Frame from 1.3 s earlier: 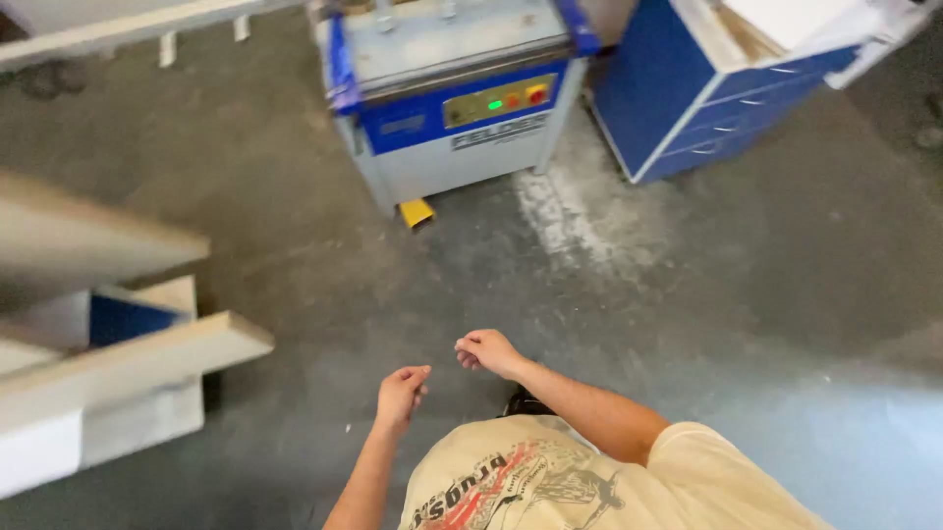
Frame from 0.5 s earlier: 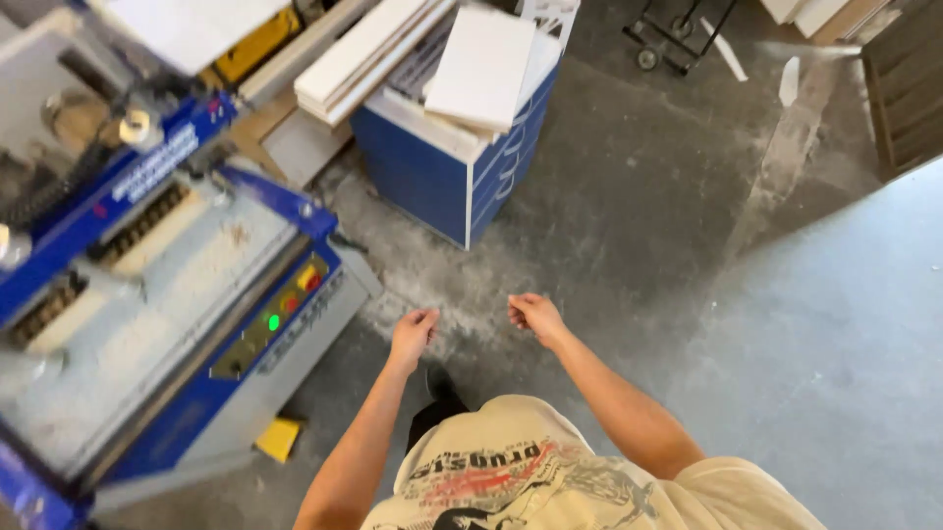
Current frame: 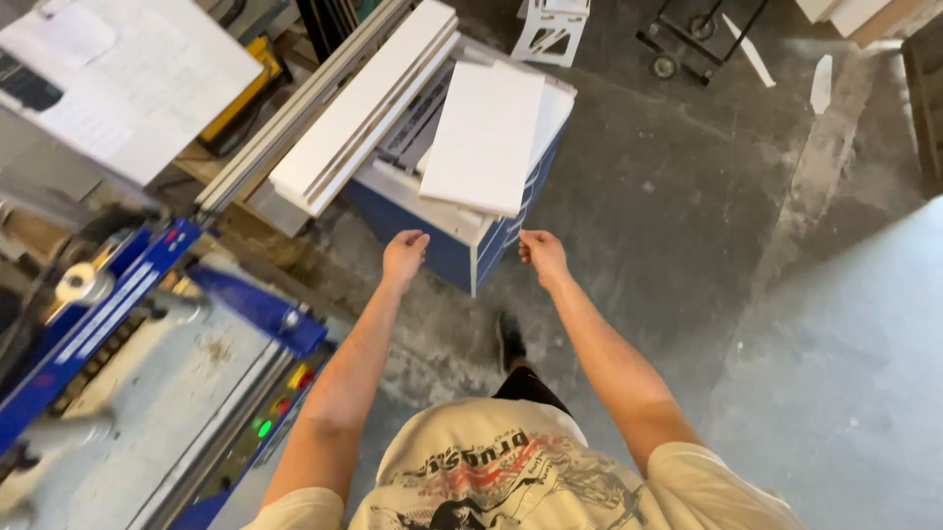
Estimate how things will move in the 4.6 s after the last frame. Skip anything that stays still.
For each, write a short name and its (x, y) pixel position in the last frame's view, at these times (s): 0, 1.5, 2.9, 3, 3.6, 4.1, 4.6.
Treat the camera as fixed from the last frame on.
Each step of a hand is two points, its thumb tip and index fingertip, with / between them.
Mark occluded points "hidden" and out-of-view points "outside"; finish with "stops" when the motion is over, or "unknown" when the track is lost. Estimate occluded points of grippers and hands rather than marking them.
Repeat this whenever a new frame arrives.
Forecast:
white rectangular panel: (483, 137) (397, 189) outside (124, 525) (90, 507) (90, 506) (84, 510)
left hand: (426, 236)/(421, 235) (391, 281)/(393, 294) outside outside outside outside outside
right hand: (521, 234)/(522, 239) (440, 192)/(449, 196) (148, 527)/(180, 515) (146, 520)/(178, 504) (83, 506)/(97, 476) (75, 501)/(94, 470) (59, 509)/(75, 474)

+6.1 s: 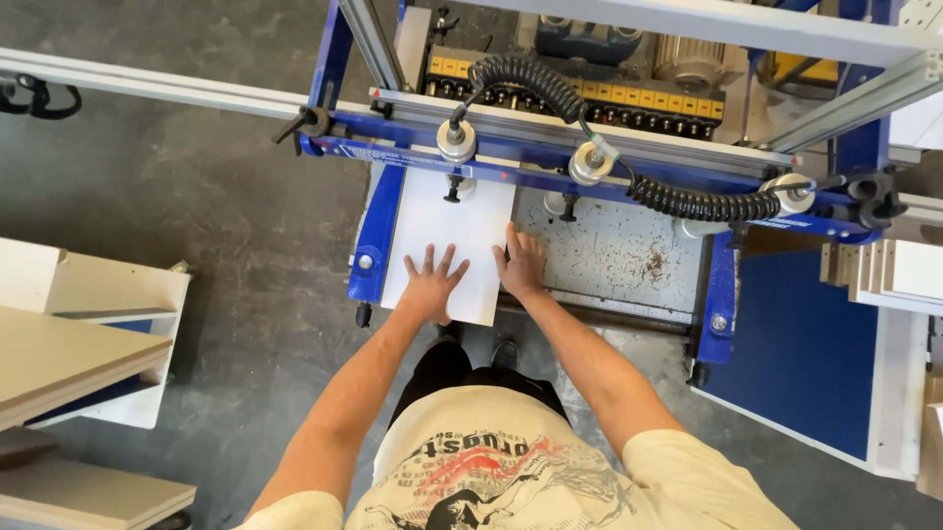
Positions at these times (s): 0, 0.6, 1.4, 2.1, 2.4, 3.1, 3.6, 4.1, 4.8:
white rectangular panel: (452, 236) (452, 229) (450, 233) (449, 231) (449, 233) (451, 235) (448, 235) (469, 312) outside
left hand: (443, 325)/(467, 264) (442, 323)/(466, 262) (442, 324)/(466, 264) (442, 324)/(465, 263) (441, 325)/(466, 263) (442, 329)/(466, 267) (442, 341)/(435, 308) (428, 347)/(421, 331) outside
right hand: (494, 246)/(509, 223) (494, 247)/(509, 224) (494, 247)/(509, 224) (493, 247)/(508, 225) (493, 247)/(508, 225) (497, 261)/(518, 239) (489, 313)/(503, 310) (493, 342)/(501, 342) outside

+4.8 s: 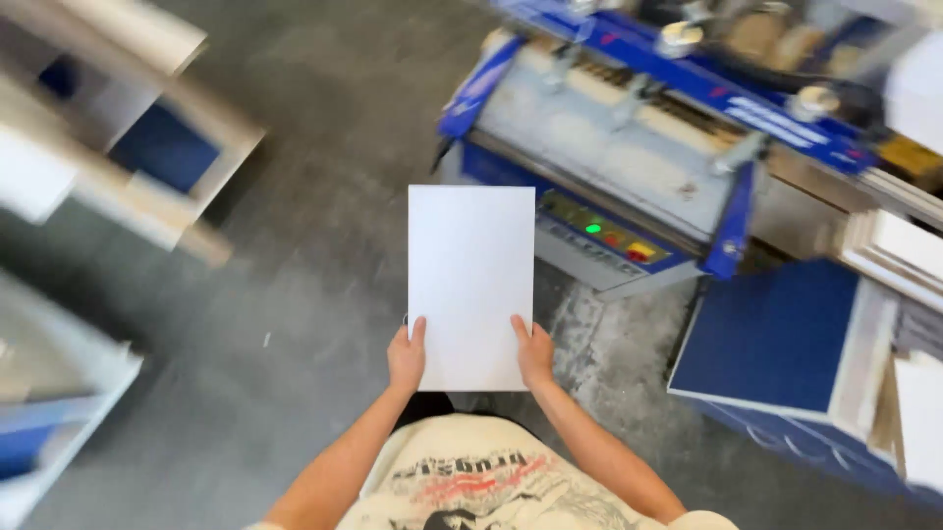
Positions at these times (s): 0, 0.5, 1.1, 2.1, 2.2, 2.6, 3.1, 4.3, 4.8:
white rectangular panel: (470, 287) (198, 494) outside outside outside outside outside hidden hidden
left hand: (421, 318)/(420, 342) outside outside outside outside outside (108, 498)/(128, 489) (743, 448)/(732, 443) (877, 366)/(854, 353)
right hand: (513, 316)/(514, 332) (251, 482)/(290, 457) outside/(13, 524) outside/(15, 425) outside/(10, 426) outside/(7, 430) (177, 454)/(204, 444) (768, 513)/(753, 508) (900, 464)/(883, 466)

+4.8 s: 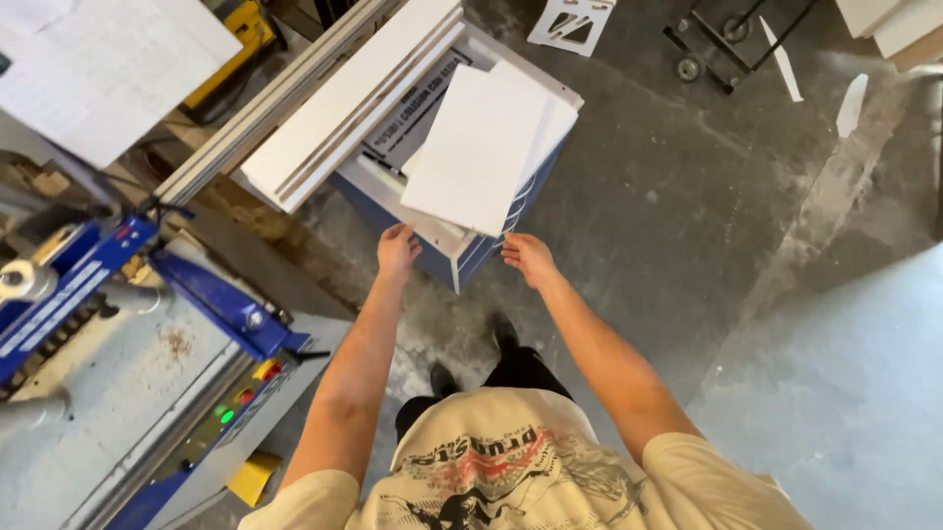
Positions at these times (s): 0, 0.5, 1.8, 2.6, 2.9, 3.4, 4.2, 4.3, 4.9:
white rectangular panel: (476, 149) (487, 155) (184, 523) (49, 527) outside outside outside outside (7, 519)
left hand: (412, 225)/(403, 227) (430, 195)/(422, 204) outside outside outside outside outside outside outside
right hand: (504, 233)/(509, 236) (516, 175)/(522, 195) (225, 502)/(251, 489) outside/(135, 519) outside outside/(74, 526) (7, 528)/(27, 487) (12, 500)/(22, 470) (23, 488)/(38, 454)

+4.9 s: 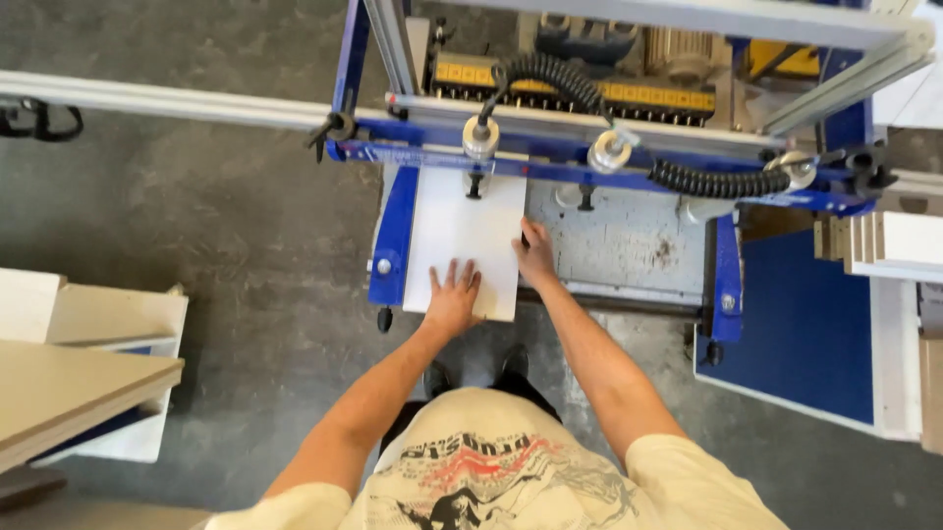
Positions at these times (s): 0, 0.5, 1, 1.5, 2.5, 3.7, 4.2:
right hand: (513, 237)/(524, 219) (510, 210)/(522, 192) (513, 213)/(522, 191) (508, 216)/(522, 192) (509, 214)/(523, 190) (507, 218)/(523, 192) (513, 303)/(522, 299)

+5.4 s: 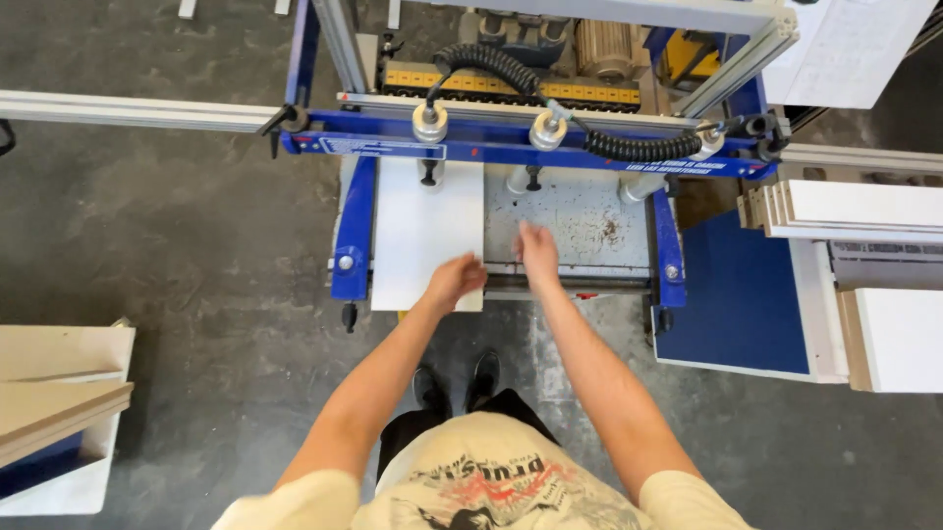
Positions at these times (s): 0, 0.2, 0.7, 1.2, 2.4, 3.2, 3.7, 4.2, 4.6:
white rectangular panel: (429, 228) (429, 228) (429, 228) (430, 237) (476, 511) outside outside outside outside
left hand: (475, 253)/(480, 262) (489, 201)/(504, 210) (491, 195)/(509, 198) (402, 361)/(406, 366) outside outside outside outside outside
right hand: (523, 225)/(520, 234) (528, 184)/(522, 201) (533, 190)/(522, 212) (463, 304)/(471, 300) (525, 499)/(529, 489) outside outside outside outside

